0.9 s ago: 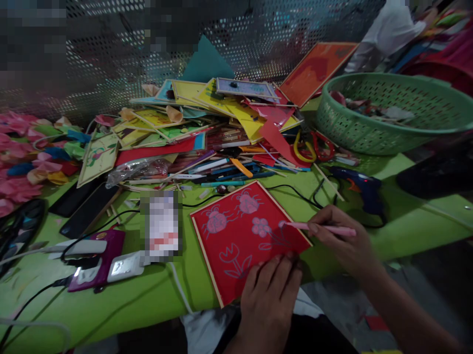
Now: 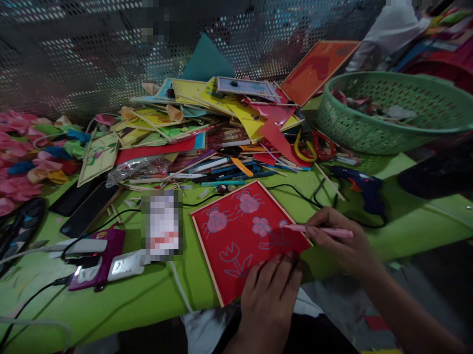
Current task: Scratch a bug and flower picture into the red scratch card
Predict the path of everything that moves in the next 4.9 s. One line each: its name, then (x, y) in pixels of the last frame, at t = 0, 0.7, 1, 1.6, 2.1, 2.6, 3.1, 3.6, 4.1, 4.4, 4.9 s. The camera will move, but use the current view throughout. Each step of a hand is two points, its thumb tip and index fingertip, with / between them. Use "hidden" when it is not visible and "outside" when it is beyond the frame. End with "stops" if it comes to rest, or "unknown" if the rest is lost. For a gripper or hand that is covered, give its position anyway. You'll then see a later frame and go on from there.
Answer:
pink stylus pen: (320, 231) (321, 231) (320, 231) (322, 229) (313, 218) (301, 236) (298, 238) (294, 239) stops
right hand: (304, 226)/(311, 233) (304, 226)/(312, 234) (304, 226)/(311, 234) (308, 223)/(314, 231) (302, 220)/(302, 215) (288, 237)/(296, 238) (285, 239)/(294, 240) (282, 242)/(290, 242) (282, 246)/(288, 244) (283, 243)/(288, 241) (283, 241)/(291, 241)

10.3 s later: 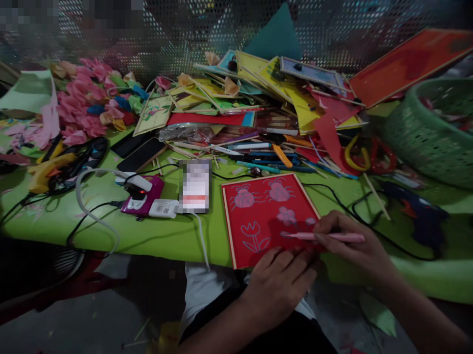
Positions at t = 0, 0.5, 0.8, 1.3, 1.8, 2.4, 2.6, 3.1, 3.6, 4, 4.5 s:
pink stylus pen: (325, 237) (330, 236) (326, 237) (322, 237) (325, 237) (329, 237) (330, 235) (323, 237) (337, 224) (330, 220) (309, 193)
red scratch card with bugs and flowers: (271, 220) (271, 220) (271, 220) (271, 219) (272, 220) (271, 219) (271, 220) (271, 220) (273, 219) (270, 219) (256, 221)
left hand: (308, 276)/(319, 264) (307, 276)/(319, 264) (308, 276)/(319, 264) (308, 277)/(318, 265) (308, 277)/(319, 264) (307, 276)/(319, 264) (308, 276)/(319, 263) (307, 275)/(319, 264) (308, 277)/(322, 265) (305, 298)/(310, 278) (256, 263)/(265, 239)
right hand: (314, 233)/(321, 239) (318, 233)/(326, 239) (315, 234)/(322, 239) (312, 235)/(318, 240) (313, 235)/(321, 241) (316, 232)/(325, 239) (318, 231)/(326, 238) (311, 236)/(317, 239) (331, 217)/(330, 221) (326, 215)/(322, 216) (305, 187)/(304, 194)

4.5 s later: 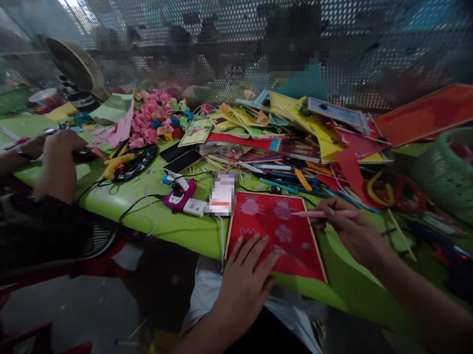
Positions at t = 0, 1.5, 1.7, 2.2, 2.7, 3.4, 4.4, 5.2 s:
pink stylus pen: (326, 214) (324, 241) (324, 240) (325, 242) (325, 242) (325, 244) (330, 249) (332, 249)
left hand: (269, 273)/(280, 251) (233, 257)/(235, 240) stops
right hand: (323, 208)/(321, 215) (308, 240)/(315, 244) (308, 240)/(314, 243) (309, 242)/(316, 245) (309, 243)/(317, 247) (310, 246)/(319, 249) (313, 249)/(322, 254) (315, 250)/(325, 256)

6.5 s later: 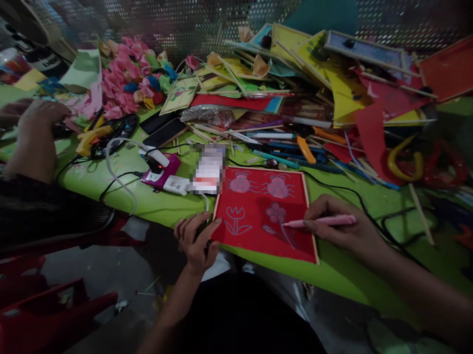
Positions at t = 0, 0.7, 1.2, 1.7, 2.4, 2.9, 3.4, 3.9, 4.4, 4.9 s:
pink stylus pen: (320, 222) (323, 225) (325, 230) (328, 233) (324, 227) (326, 231) (324, 229) (322, 227) stops
right hand: (302, 222)/(312, 225) (303, 223)/(314, 229) (305, 228)/(317, 235) (307, 233)/(320, 239) (304, 227)/(315, 233) (305, 228)/(317, 235) (305, 227)/(315, 234) (303, 225)/(312, 231) stops

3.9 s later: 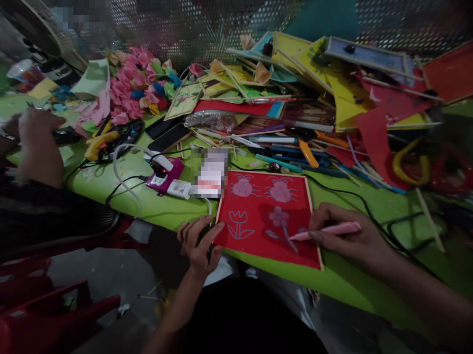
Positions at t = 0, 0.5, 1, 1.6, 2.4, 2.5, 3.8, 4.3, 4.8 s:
right hand: (307, 230)/(316, 236) (305, 228)/(314, 234) (304, 230)/(314, 235) (306, 232)/(316, 238) (308, 235)/(320, 240) (308, 234)/(321, 240) (312, 238)/(325, 246) (309, 235)/(320, 241) (309, 231)/(320, 239)

